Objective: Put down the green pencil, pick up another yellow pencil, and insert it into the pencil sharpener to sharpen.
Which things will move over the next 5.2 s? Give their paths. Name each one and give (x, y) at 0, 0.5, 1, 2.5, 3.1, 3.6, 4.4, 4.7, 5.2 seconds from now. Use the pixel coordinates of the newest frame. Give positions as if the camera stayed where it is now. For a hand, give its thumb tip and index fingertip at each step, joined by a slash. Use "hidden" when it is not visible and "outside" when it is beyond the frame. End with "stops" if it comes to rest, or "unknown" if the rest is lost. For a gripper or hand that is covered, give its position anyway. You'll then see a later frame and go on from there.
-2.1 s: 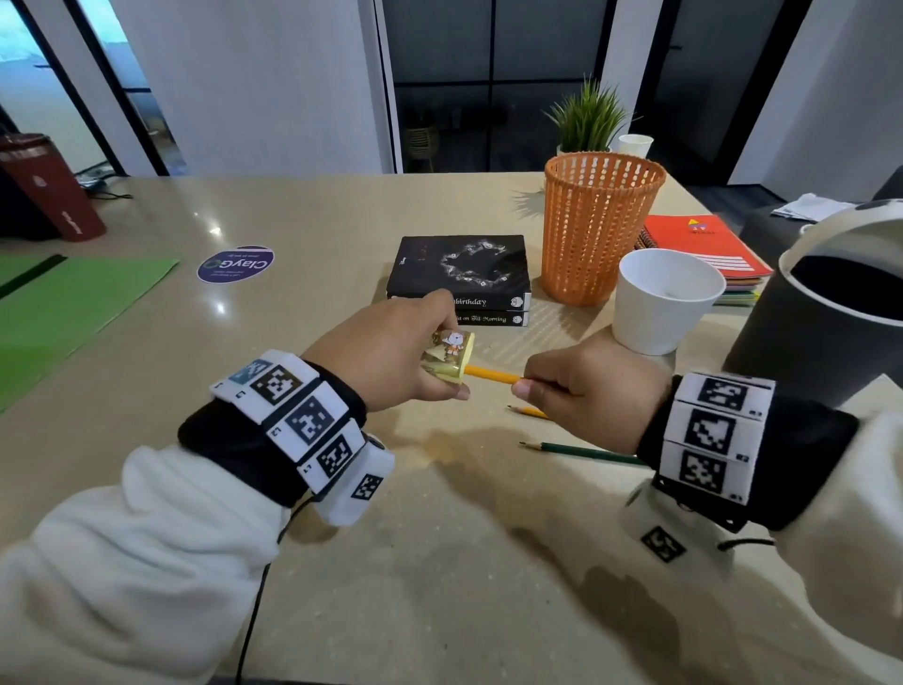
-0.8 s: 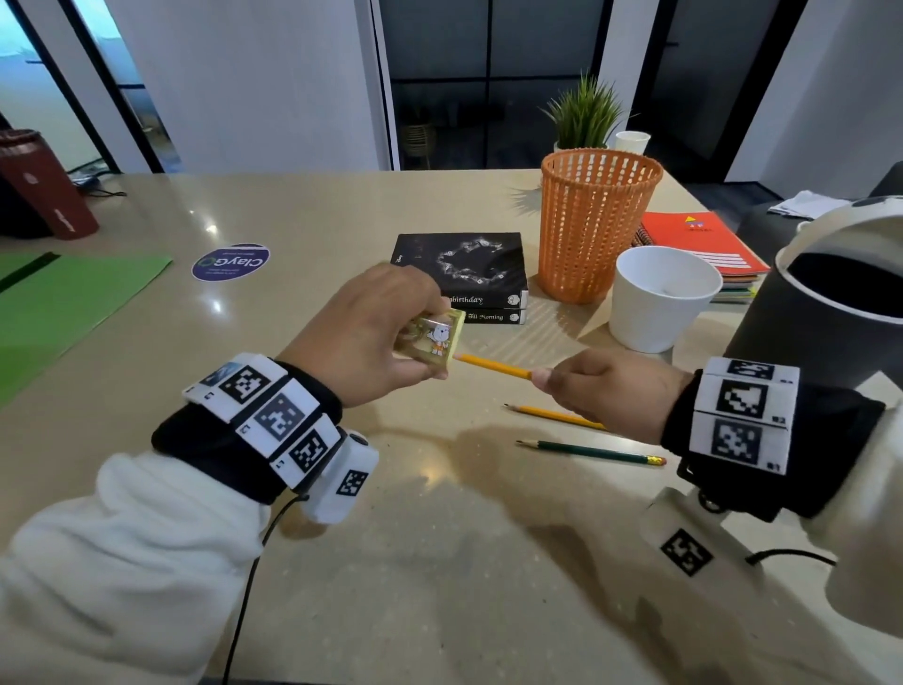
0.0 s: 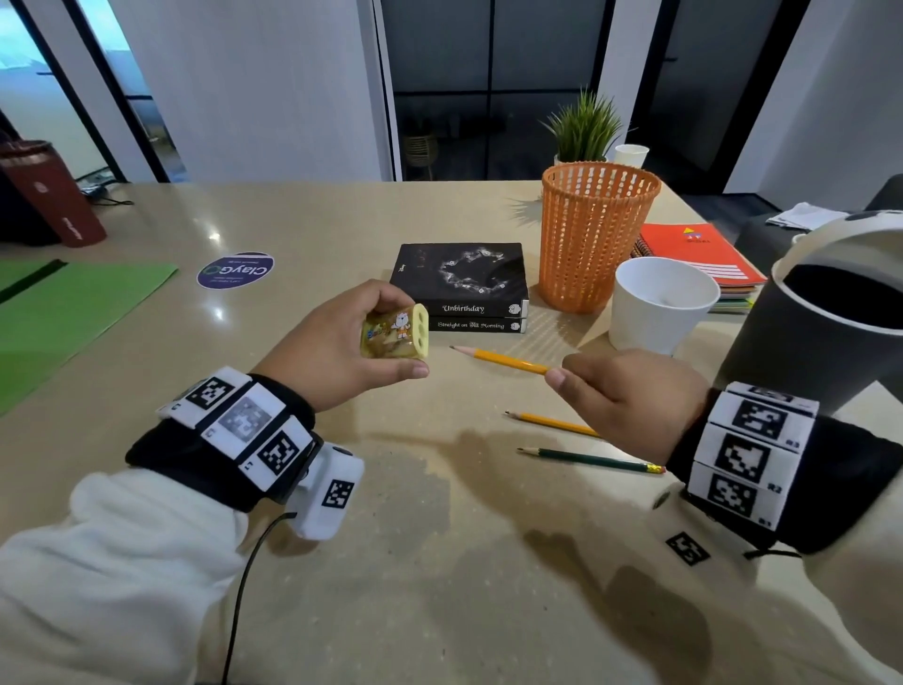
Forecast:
yellow pencil sharpener: (397, 333) (400, 343) (401, 346) (442, 373) (448, 369) (438, 369) (452, 366) (470, 368) (458, 368)
yellow pencil: (533, 367) (531, 366) (529, 370) (519, 395) (518, 385) (525, 372) (523, 380) (521, 395) (516, 383)
left hand: (429, 370)/(418, 309) (433, 380)/(429, 320) (434, 384)/(430, 325) (473, 418)/(464, 359) (482, 414)/(469, 360) (478, 409)/(459, 370) (487, 410)/(473, 357) (479, 415)/(474, 350) (493, 415)/(476, 359)
right hand: (549, 367)/(593, 404) (549, 376)/(563, 388) (546, 385)/(550, 378) (522, 384)/(561, 406) (519, 375)/(548, 386) (543, 374)/(568, 375) (528, 378)/(563, 389) (520, 390)/(560, 417) (530, 395)/(553, 397)

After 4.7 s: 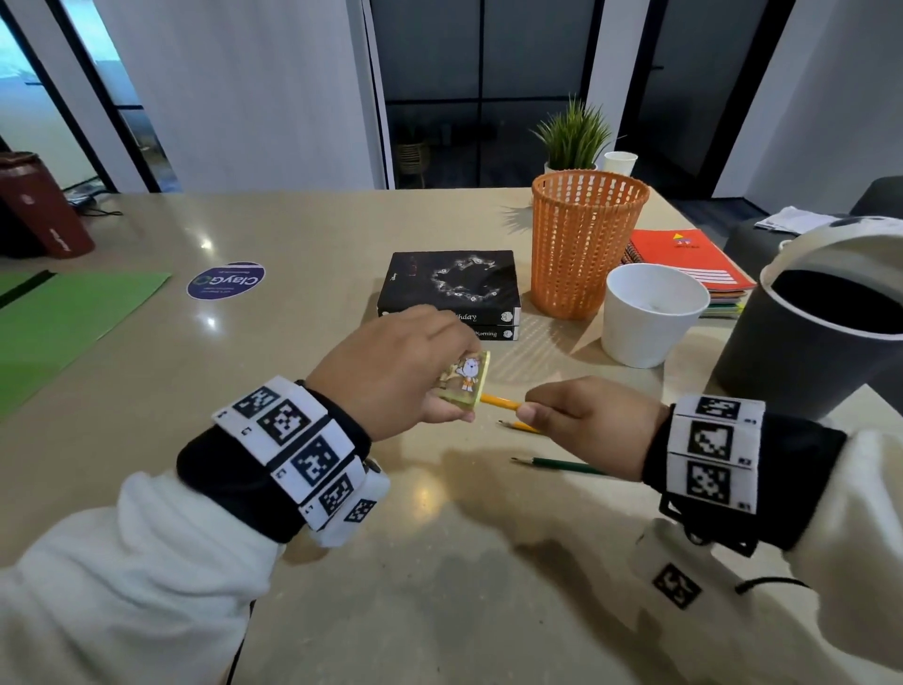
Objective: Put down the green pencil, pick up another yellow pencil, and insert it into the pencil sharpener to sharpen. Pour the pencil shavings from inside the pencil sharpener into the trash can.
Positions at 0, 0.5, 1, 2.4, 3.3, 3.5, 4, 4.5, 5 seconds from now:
yellow pencil sharpener: (461, 379) (449, 379) (469, 396) (407, 366) (406, 363) (411, 364) (478, 332) (653, 270) (731, 296)
yellow pencil: (514, 405) (508, 393) (516, 424) (540, 422) (545, 433) (545, 434) (574, 448) stops
small gray trash can with white lid: (810, 336) (810, 336) (810, 336) (810, 336) (810, 336) (810, 336) (810, 336) (810, 336) (834, 350)
left hand: (472, 427)/(466, 360) (485, 426)/(468, 369) (489, 446)/(480, 381) (442, 406)/(431, 344) (448, 405)/(438, 347) (452, 406)/(444, 348) (516, 376)/(517, 313) (701, 308)/(691, 241) (762, 322)/(753, 278)
right hand: (512, 400)/(553, 427) (522, 405)/(545, 406) (519, 418)/(556, 448) (542, 413)/(550, 418) (557, 441)/(556, 443) (555, 441)/(553, 442) (577, 421)/(569, 402) (832, 320)/(848, 278) (825, 350)/(844, 355)

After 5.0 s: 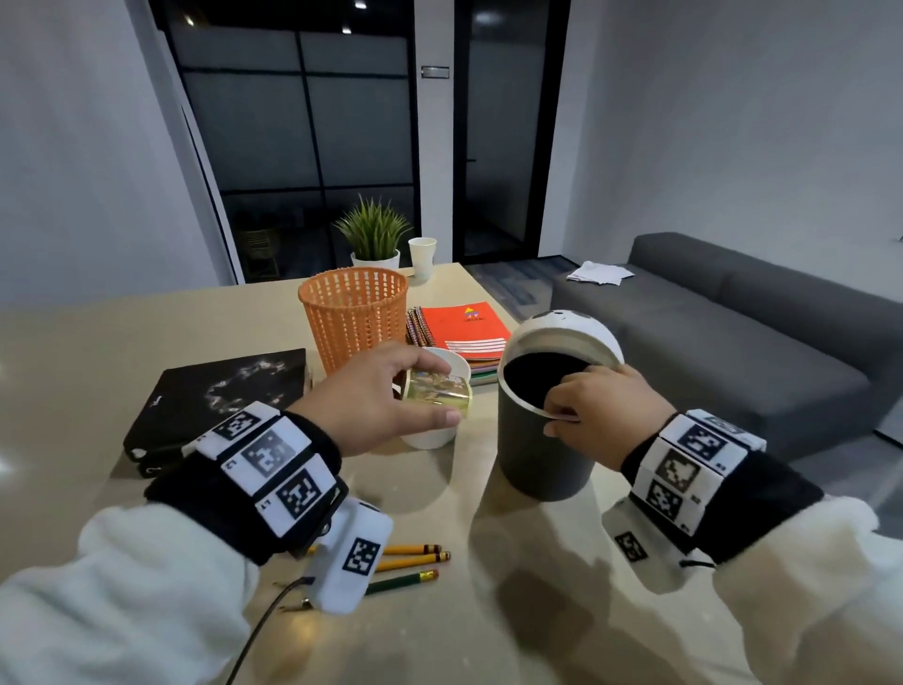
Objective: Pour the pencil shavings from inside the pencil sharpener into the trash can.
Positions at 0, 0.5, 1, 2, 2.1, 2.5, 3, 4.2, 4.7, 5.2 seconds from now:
yellow pencil sharpener: (437, 391) (481, 416) (491, 415) (500, 428) (502, 434) (497, 428) (495, 409) (504, 402) (499, 405) (523, 393)
small gray trash can with white lid: (552, 412) (533, 455) stops
left hand: (461, 413)/(456, 369) (503, 448)/(492, 380) (513, 456)/(493, 383) (516, 471)/(495, 357) (521, 478)/(505, 367) (516, 467)/(503, 350) (504, 430)/(520, 346) (516, 428)/(526, 333) (498, 433)/(516, 366) (456, 426)/(532, 403)
right hand: (537, 417)/(552, 419) (515, 446)/(514, 424) (499, 427)/(488, 381) (520, 399)/(495, 394) (523, 384)/(501, 396) (528, 368)/(512, 389) (540, 384)/(521, 381) (514, 428)/(517, 382) (554, 412)/(545, 402) (569, 420)/(556, 396)

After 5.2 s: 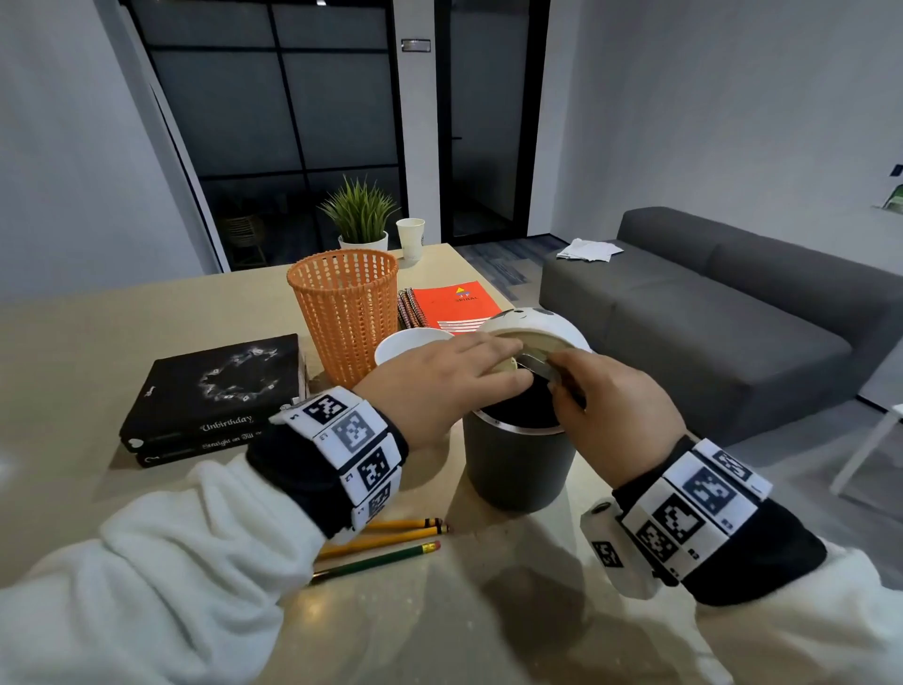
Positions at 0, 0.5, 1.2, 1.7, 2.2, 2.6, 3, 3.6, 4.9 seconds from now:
yellow pencil sharpener: (516, 367) (499, 369) (515, 378) (509, 370) (455, 379) (393, 369) (384, 370) (386, 377) (385, 393)
left hand: (451, 402)/(525, 376) (462, 406)/(525, 360) (463, 402)/(532, 380) (458, 393)/(533, 369) (452, 400)/(480, 322) (397, 399)/(398, 307) (389, 397)/(389, 308) (392, 401)/(393, 313) (389, 415)/(395, 332)
right hand: (561, 392)/(548, 369) (558, 388)/(552, 364) (557, 429)/(552, 438) (544, 441)/(556, 439) (512, 456)/(513, 397) (460, 453)/(472, 422) (479, 467)/(473, 394) (512, 443)/(499, 418) (485, 532)/(493, 529)

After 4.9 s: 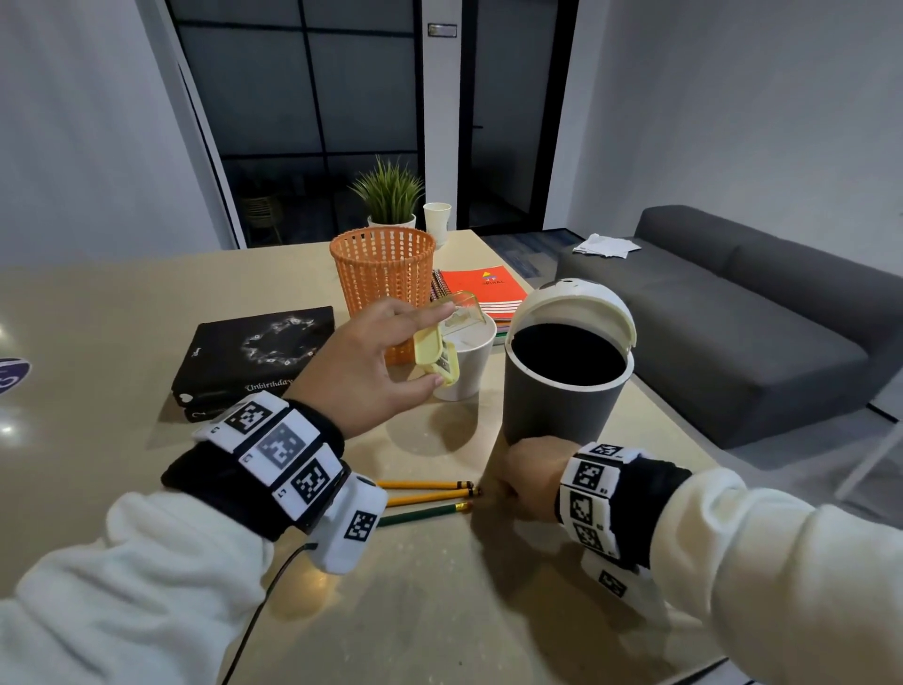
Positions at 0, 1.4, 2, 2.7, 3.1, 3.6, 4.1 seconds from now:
yellow pencil sharpener: (437, 354) (587, 337) (575, 343) (586, 340) (545, 339) (549, 337) (562, 350)
left hand: (438, 376)/(451, 297) (536, 373)/(587, 348) (525, 365)/(580, 346) (541, 359)/(603, 345) (548, 353)/(576, 293) (545, 358)/(568, 288) (524, 366)/(586, 340)
right hand: (514, 497)/(521, 495) (590, 399)/(584, 391) (587, 403)/(583, 394) (583, 394)/(581, 391) (580, 393)/(583, 395) (581, 390)/(586, 393) (582, 398)/(585, 394)

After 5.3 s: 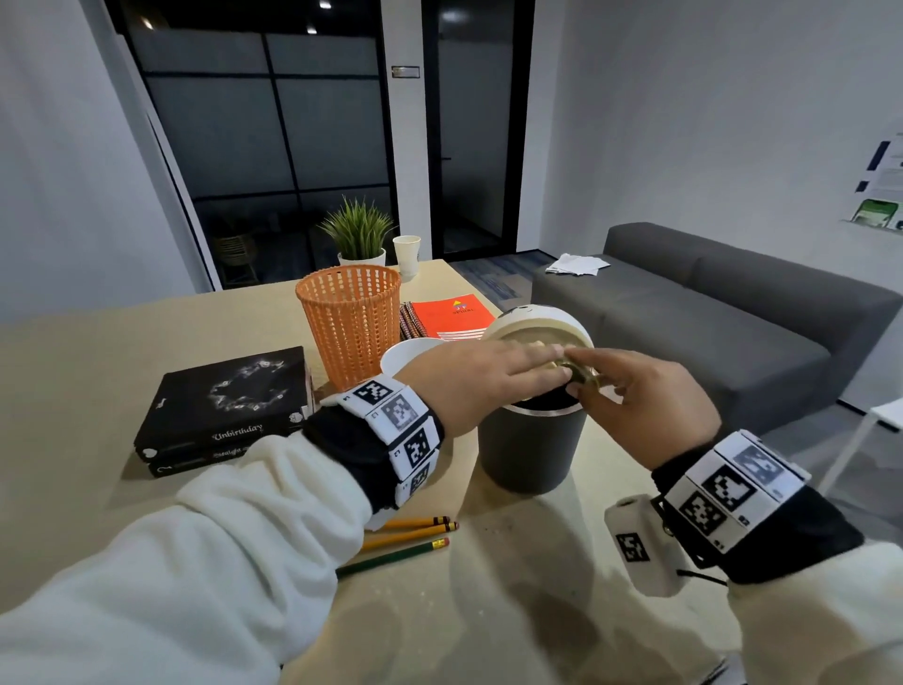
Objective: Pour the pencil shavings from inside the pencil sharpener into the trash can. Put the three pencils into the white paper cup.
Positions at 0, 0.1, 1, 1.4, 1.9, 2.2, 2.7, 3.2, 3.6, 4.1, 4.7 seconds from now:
yellow pencil sharpener: (559, 370) (564, 384) (477, 387) (409, 390) (407, 411) (405, 413) (322, 426) (273, 485) (269, 498) (272, 500) (262, 511)
yellow pencil: (397, 524) (397, 524) (397, 524) (397, 524) (397, 524) (397, 524) (397, 524) (397, 524) (278, 547) (280, 552) (289, 513)
yellow pencil: (388, 538) (388, 538) (388, 538) (388, 538) (388, 538) (388, 538) (388, 538) (388, 538) (306, 553) (307, 554) (318, 515)
green pencil: (382, 559) (382, 559) (382, 559) (382, 559) (382, 559) (382, 559) (382, 559) (382, 559) (337, 563) (354, 556) (378, 545)
left hand: (489, 402)/(558, 376) (498, 403)/(563, 382) (479, 409)/(487, 344) (408, 422)/(410, 348) (403, 457)/(401, 370) (393, 455)/(394, 364) (331, 428)/(327, 405) (289, 495)/(277, 469) (282, 506)/(269, 479) (279, 508)/(272, 483) (288, 486)/(284, 461)
right hand: (573, 390)/(560, 354) (571, 400)/(557, 367) (533, 377)/(526, 360) (448, 416)/(445, 377) (429, 449)/(424, 380) (420, 448)/(416, 386) (421, 446)/(411, 428) (395, 548)/(381, 506) (387, 552)/(390, 522) (388, 551)/(383, 530) (387, 519)/(395, 516)

